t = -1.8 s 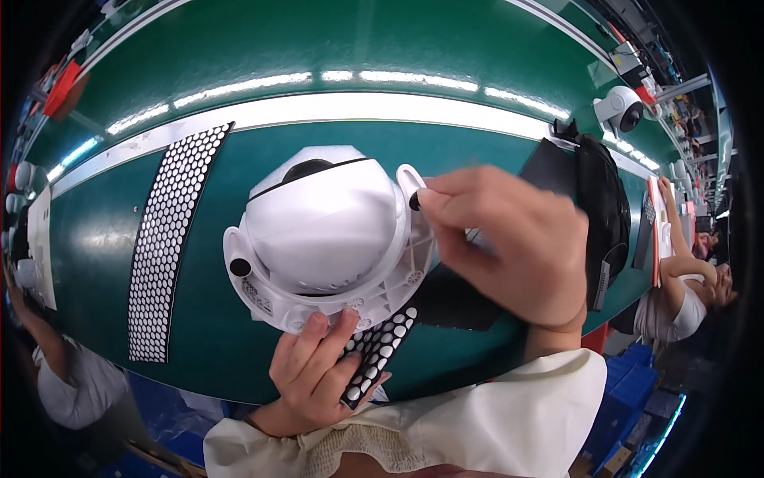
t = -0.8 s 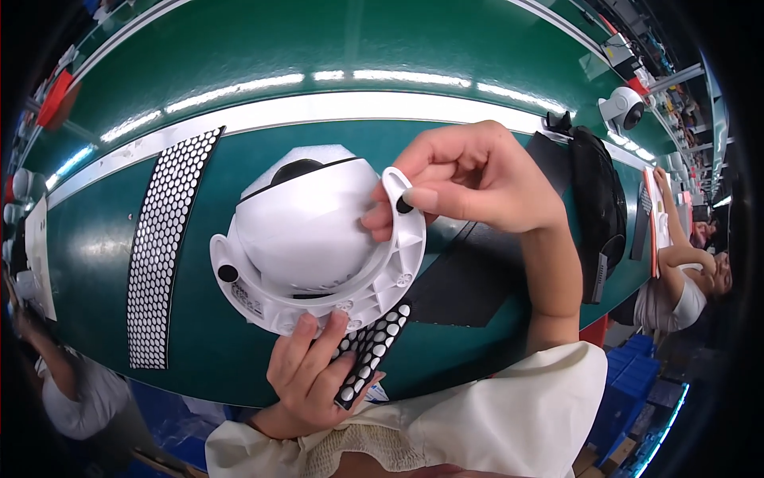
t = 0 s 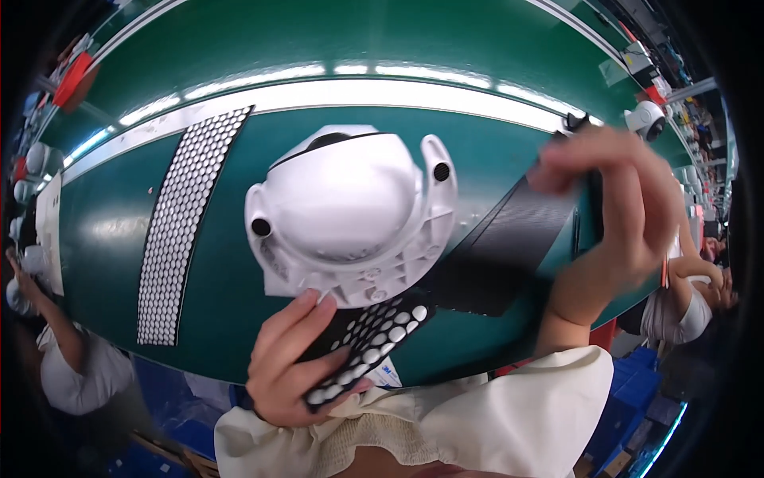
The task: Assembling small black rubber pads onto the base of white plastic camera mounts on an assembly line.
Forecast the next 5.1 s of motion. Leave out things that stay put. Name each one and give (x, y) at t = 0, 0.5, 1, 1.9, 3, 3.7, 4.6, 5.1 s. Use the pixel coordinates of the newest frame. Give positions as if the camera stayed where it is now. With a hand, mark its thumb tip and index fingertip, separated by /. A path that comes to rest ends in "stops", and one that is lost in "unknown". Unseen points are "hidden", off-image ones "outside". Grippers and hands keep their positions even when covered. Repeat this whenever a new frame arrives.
folded black rubber pad sheet: (368, 349) (319, 353) (306, 363) (326, 343) (372, 343) (374, 340) (380, 339) (399, 338)
small black rubber pad: (442, 172) (432, 170) (432, 170) (432, 170) (430, 167) (424, 165) (442, 162) (452, 161)
small black rubber pad: hidden hidden hidden hidden (316, 289) (307, 287) (354, 281) (349, 287)
small black rubber pad: hidden hidden hidden (340, 347) (324, 265) (310, 269) (322, 137) (408, 274)
left hand: (367, 380)/(339, 351) (326, 363)/(298, 335) (340, 355)/(326, 335) (352, 344)/(333, 321) (379, 360)/(369, 336) (366, 351)/(370, 333) (374, 367)/(370, 344) (388, 368)/(382, 350)
right hand: (629, 187)/(542, 147) (346, 353)/(340, 332) (361, 368)/(321, 354) (379, 347)/(354, 348) (344, 285)/(315, 260) (353, 300)/(301, 282) (350, 269)/(340, 133) (424, 265)/(422, 257)

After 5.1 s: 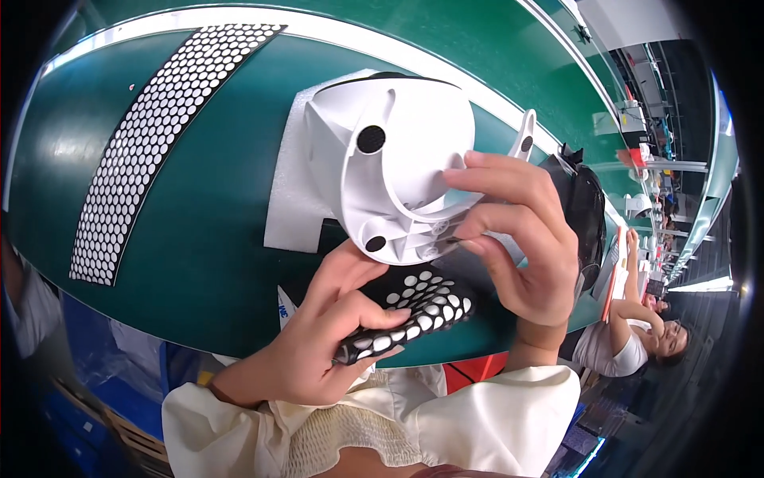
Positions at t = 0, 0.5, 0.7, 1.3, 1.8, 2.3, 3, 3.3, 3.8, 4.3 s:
white camera with crescent base: (396, 161) (396, 164) (395, 166) (392, 168) (389, 169) (386, 170) (386, 172) (386, 174) (381, 177) (370, 173)
small black rubber pad: (375, 244) (369, 244) (369, 245) (369, 251) (372, 255) (370, 260) (366, 261) (367, 262) (376, 269) (372, 266)
small black rubber pad: (454, 240) (436, 229) (435, 229) (438, 232) (441, 234) (441, 237) (438, 238) (436, 240) (442, 242) hidden
left hand: (394, 347)/(398, 324) (399, 350)/(414, 323) (395, 346)/(404, 323) (394, 344)/(402, 316) (391, 343)/(399, 315) (387, 342)/(398, 311) (385, 340)/(393, 310) (384, 340)/(391, 314) (389, 341)/(392, 308) (382, 346)/(389, 315)
right hand: (470, 236)/(479, 225) (461, 236)/(468, 236) (460, 228)/(480, 207) (466, 216)/(480, 176) (469, 215)/(480, 180) (471, 216)/(483, 187) (470, 226)/(476, 202) (472, 226)/(477, 201) (470, 218)/(456, 172) (425, 235)/(421, 200)

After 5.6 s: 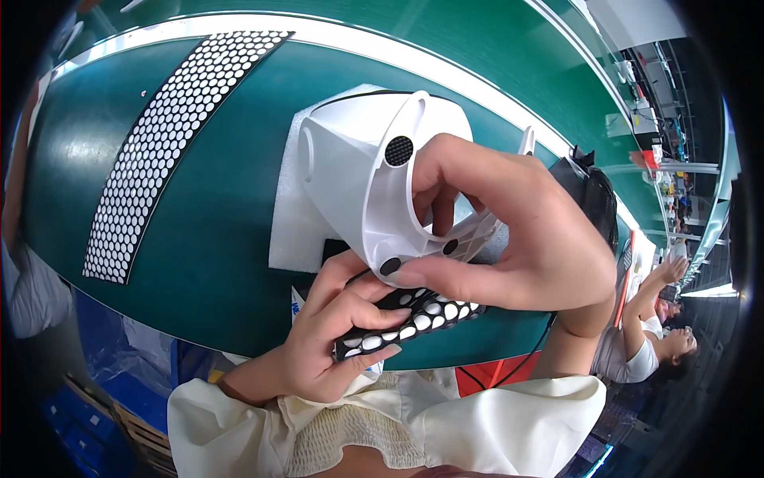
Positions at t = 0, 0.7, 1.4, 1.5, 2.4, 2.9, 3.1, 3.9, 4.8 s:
white camera with crescent base: (384, 177) (400, 178) (400, 178) (400, 178) (398, 181) (398, 179) (400, 177) (397, 177) (393, 179)
folded black rubber pad sheet: (415, 318) (373, 328) (393, 318) (395, 318) (394, 309) (386, 307) (385, 308) (397, 315) (377, 314)
small black rubber pad: (390, 266) (368, 255) (368, 255) (368, 255) (363, 259) (363, 255) (364, 253) (358, 249) (351, 253)
small black rubber pad: (450, 247) (438, 243) (438, 243) (438, 243) (437, 243) (438, 241) (439, 241) (437, 240) (430, 243)
small black rubber pad: hidden hidden hidden (445, 348) (454, 276) (461, 296) (456, 303) (469, 296) (429, 323)
left hand: (389, 341)/(402, 315) (368, 339)/(338, 284) (389, 326)/(377, 297) (393, 328)/(384, 295) (399, 336)/(395, 275) (388, 333)/(387, 280) (387, 331)/(389, 279) (393, 333)/(393, 247) (375, 330)/(381, 264)
right hand: (416, 273)/(423, 218) (427, 344)/(447, 283) (453, 321)/(452, 313) (457, 330)/(463, 323) (449, 282)/(465, 264) (454, 294)/(466, 286) (455, 310)/(467, 298) (472, 345)/(461, 290) (440, 331)/(447, 322)

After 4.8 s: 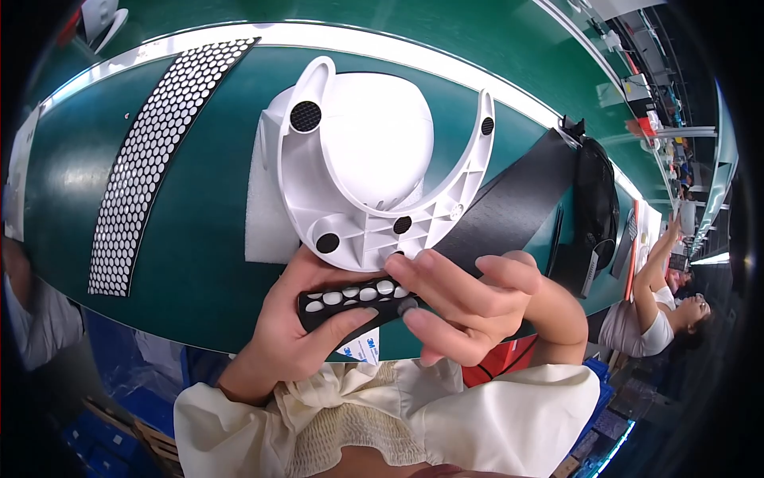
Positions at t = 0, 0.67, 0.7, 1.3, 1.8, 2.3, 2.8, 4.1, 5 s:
white camera with crescent base: (364, 165) (393, 163) (394, 163) (400, 162) (386, 161) (404, 158) (409, 166) (406, 176) outside
folded black rubber pad sheet: (358, 301) (383, 301) (383, 301) (384, 303) (384, 301) (382, 304) (382, 309) (381, 320) (376, 319)
small black rubber pad: (327, 243) (309, 239) (308, 240) (307, 239) (306, 238) (303, 241) (301, 246) (322, 262) hidden
small black rubber pad: (402, 225) (390, 222) (391, 223) (388, 222) (391, 222) (387, 225) (387, 233) (404, 241) hidden
small black rubber pad: (395, 257) (385, 256) (386, 257) (384, 256) (383, 257) (381, 259) (382, 269) (405, 273) hidden
small black rubber pad: (407, 307) (452, 213) (451, 213) (447, 212) (449, 211) (446, 217) (452, 221) hidden hidden
left hand: (359, 318)/(357, 251) (370, 319)/(361, 230) (369, 319)/(360, 229) (369, 316)/(355, 228) (368, 315)/(356, 230) (369, 318)/(360, 237) (368, 322)/(376, 256) (373, 339)/(399, 289) (368, 340)/(389, 294)
right hand: (422, 315)/(424, 305) (472, 220)/(467, 206) (471, 220)/(467, 206) (464, 222)/(461, 205) (495, 222)/(494, 201) (453, 211)/(422, 180) (453, 237)/(422, 187) (452, 224)/(418, 191) (388, 17)/(395, 7)

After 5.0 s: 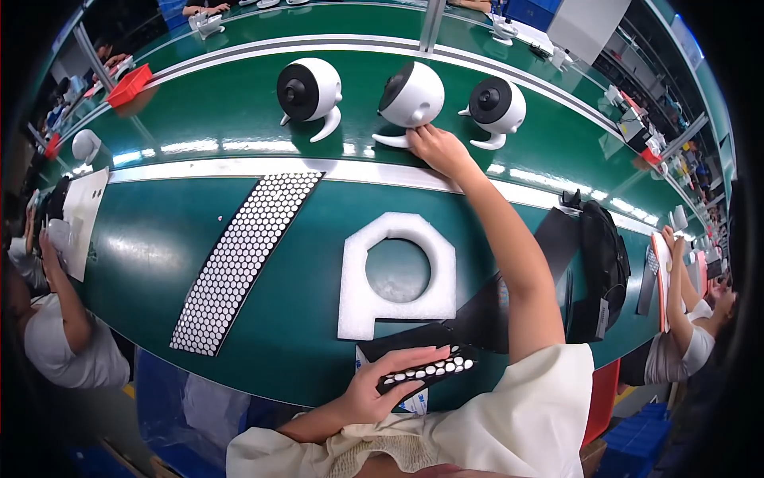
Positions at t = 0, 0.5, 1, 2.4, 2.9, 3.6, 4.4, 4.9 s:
white camera with crescent base: (411, 100) (513, 141) stops
white camera with crescent base: (495, 109) (495, 109) (526, 117) (408, 271) (417, 271) stops
white camera with crescent base: (308, 93) (308, 93) (308, 93) (308, 93) (308, 93) (450, 102) (566, 157) (566, 157)
folded black rubber pad sheet: (424, 368) (423, 368) (422, 367) (420, 343) (417, 350) (422, 356) (417, 365) (402, 369)
right hand: (412, 145)/(415, 135) (468, 149)/(473, 151) (538, 107)/(554, 104) (422, 204)/(424, 228) (459, 113)/(483, 77) (479, 82)/(469, 82) (439, 370)/(432, 343) (444, 376)/(410, 349)

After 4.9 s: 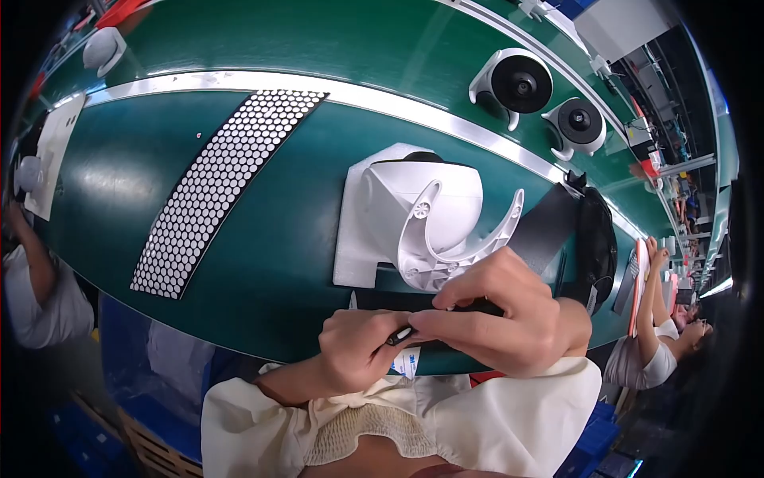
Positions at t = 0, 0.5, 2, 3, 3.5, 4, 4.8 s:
white camera with crescent base: (430, 219) (430, 219) (428, 205) (426, 222) (415, 222) stops
folded black rubber pad sheet: (408, 333) (433, 323) (431, 326) (430, 321) (434, 318) (426, 313) (418, 315)
small black rubber pad: hidden hidden (419, 215) (406, 230) (345, 221) (347, 213) (363, 216)
small black rubber pad: hidden (486, 323) hidden (557, 210) (503, 217) (502, 210) hidden
left hand: (415, 330)/(409, 316) (422, 330)/(402, 315) (428, 341)/(409, 315) (410, 338)/(394, 311) (406, 335)/(405, 316) (398, 330)/(387, 312) (388, 329)/(377, 307)
right hand: (459, 346)/(430, 313) (477, 315)/(485, 315) (435, 248)/(446, 245) (564, 211)/(556, 199) (516, 222)/(514, 214) (510, 239)/(514, 213) (507, 209)/(463, 191)

